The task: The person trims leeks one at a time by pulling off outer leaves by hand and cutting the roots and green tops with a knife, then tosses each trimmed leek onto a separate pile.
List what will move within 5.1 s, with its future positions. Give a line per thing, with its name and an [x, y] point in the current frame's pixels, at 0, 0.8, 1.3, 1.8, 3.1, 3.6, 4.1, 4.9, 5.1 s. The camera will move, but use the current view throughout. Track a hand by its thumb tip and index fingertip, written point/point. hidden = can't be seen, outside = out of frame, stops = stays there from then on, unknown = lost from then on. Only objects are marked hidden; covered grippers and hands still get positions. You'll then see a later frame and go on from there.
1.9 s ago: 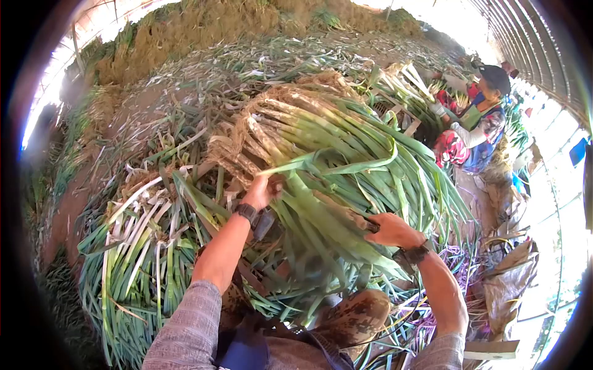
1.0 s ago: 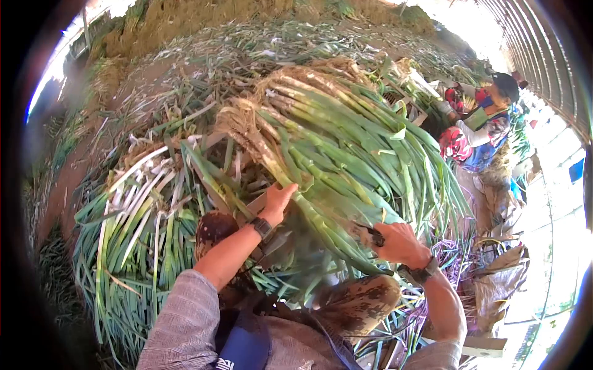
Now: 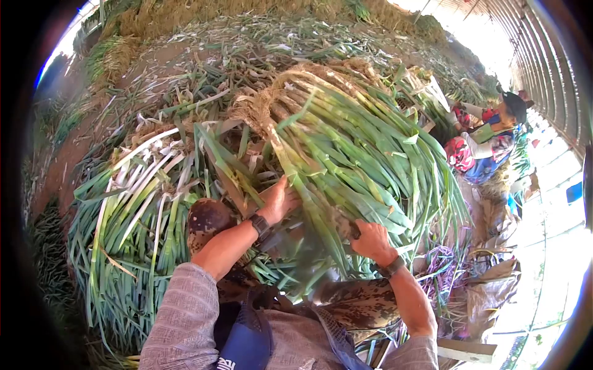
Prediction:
knife: [343, 224] [341, 216] [339, 225] [339, 207] [305, 189] [305, 196] [306, 198] [308, 187] [309, 185]
leek: [300, 191] [308, 188] [311, 192] [310, 187] [281, 203] [270, 193] [266, 200] stops
left hand: [288, 173]/[300, 175] [307, 188]/[310, 182] [297, 171]/[296, 170] [299, 160]/[301, 161] [282, 197]/[280, 196] [263, 177]/[269, 178] [257, 164]/[271, 179] [272, 176]/[271, 193] [271, 175]/[271, 193]
right hand: [350, 235]/[354, 227] [347, 225]/[354, 221] [351, 235]/[355, 229] [344, 220]/[350, 214] [315, 197]/[320, 195] [322, 211]/[328, 206] [322, 218]/[328, 208] [320, 204]/[326, 190] [320, 205]/[325, 191]

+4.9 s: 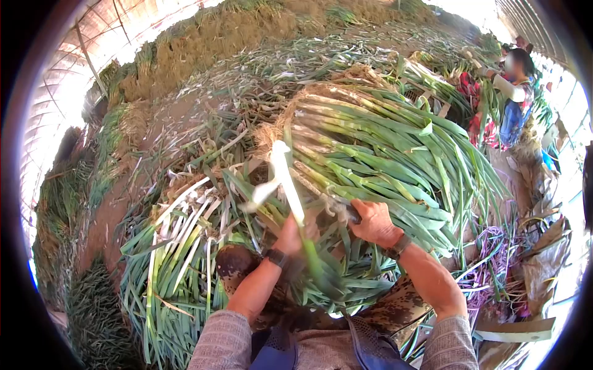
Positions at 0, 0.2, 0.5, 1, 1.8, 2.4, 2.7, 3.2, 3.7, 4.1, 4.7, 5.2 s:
knife: [335, 205] [335, 204] [339, 196] [352, 211] [340, 188] [329, 173] [366, 184] [392, 206] [394, 217] [393, 210] [360, 181] [360, 183]
leek: [302, 225] [302, 225] [301, 224] [257, 211] hidden hidden hidden hidden hidden hidden hidden hidden
leek: hidden hidden hidden hidden [327, 193] [324, 183] [324, 185] [330, 190] [336, 187] [333, 183] [342, 194] [327, 197]
left hand: [300, 203]/[303, 219] [299, 203]/[302, 219] [291, 199]/[302, 215] [208, 163]/[230, 168] [222, 179]/[221, 188] [321, 176]/[318, 179] [319, 171]/[310, 175] [323, 175]/[312, 182] [331, 177]/[331, 183] [322, 160]/[328, 163] [335, 184]/[340, 182] [318, 175]/[325, 175]
right hand: [350, 219]/[353, 204] [349, 220]/[352, 206] [351, 216]/[356, 204] [365, 225]/[370, 218] [356, 196]/[363, 191] [342, 174]/[347, 170] [381, 190]/[386, 186] [409, 217]/[409, 211] [407, 227]/[411, 220] [405, 223]/[409, 212] [372, 192]/[379, 184] [379, 203]/[384, 197]

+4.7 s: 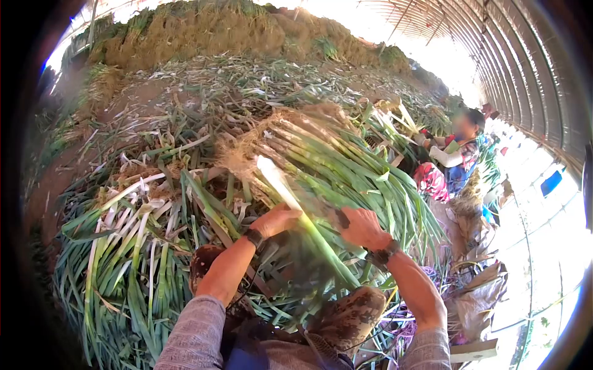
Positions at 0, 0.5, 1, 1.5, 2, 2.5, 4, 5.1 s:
knife: [326, 211] [327, 213] [327, 238] [327, 235] [283, 196] [352, 146] [341, 212] [303, 254]
leek: [304, 220] [294, 220] [267, 212] [230, 190] [314, 218] [298, 232] hidden hidden
leek: hidden hidden hidden hidden [241, 186] [301, 180] [306, 155] [272, 231]
left hand: [300, 210]/[303, 209] [289, 199]/[295, 201] [235, 175]/[259, 186] [177, 135]/[205, 143] [302, 198]/[330, 225] [272, 212]/[311, 237] [301, 159]/[299, 149] [272, 223]/[276, 226]
right hand: [336, 222]/[342, 217] [342, 233]/[346, 228] [338, 245]/[345, 241] [346, 246]/[347, 241] [297, 205]/[297, 200] [345, 170]/[348, 175] [345, 233]/[348, 232] [324, 267]/[327, 262]

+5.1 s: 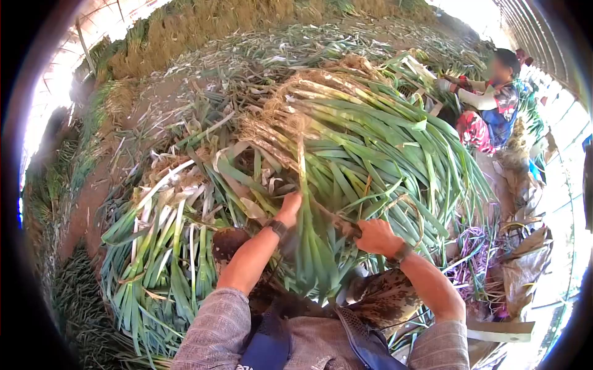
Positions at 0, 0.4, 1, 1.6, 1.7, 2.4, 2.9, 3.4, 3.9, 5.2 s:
knife: [337, 221] [332, 206] [324, 179] [319, 196] [322, 198] [331, 179] [345, 196] [342, 196] [341, 194] [341, 199]
leek: [305, 199] [305, 201] [304, 199] [287, 195] [286, 191] [289, 189] [238, 167] [140, 207] hidden hidden
left hand: [304, 190]/[309, 193] [304, 191]/[307, 192] [301, 192]/[302, 190] [280, 177]/[289, 183] [275, 171]/[285, 177] [281, 165]/[294, 184] [214, 120]/[235, 136] [144, 155]/[143, 157] [407, 349]/[432, 335] [292, 167]/[291, 167]
right hand: [360, 235]/[363, 228] [347, 221]/[354, 216] [331, 191]/[340, 187] [337, 206]/[343, 203] [339, 209]/[344, 204] [343, 191]/[345, 181] [358, 210]/[362, 204] [359, 205]/[363, 200] [349, 207]/[355, 200] [354, 208]/[360, 203]

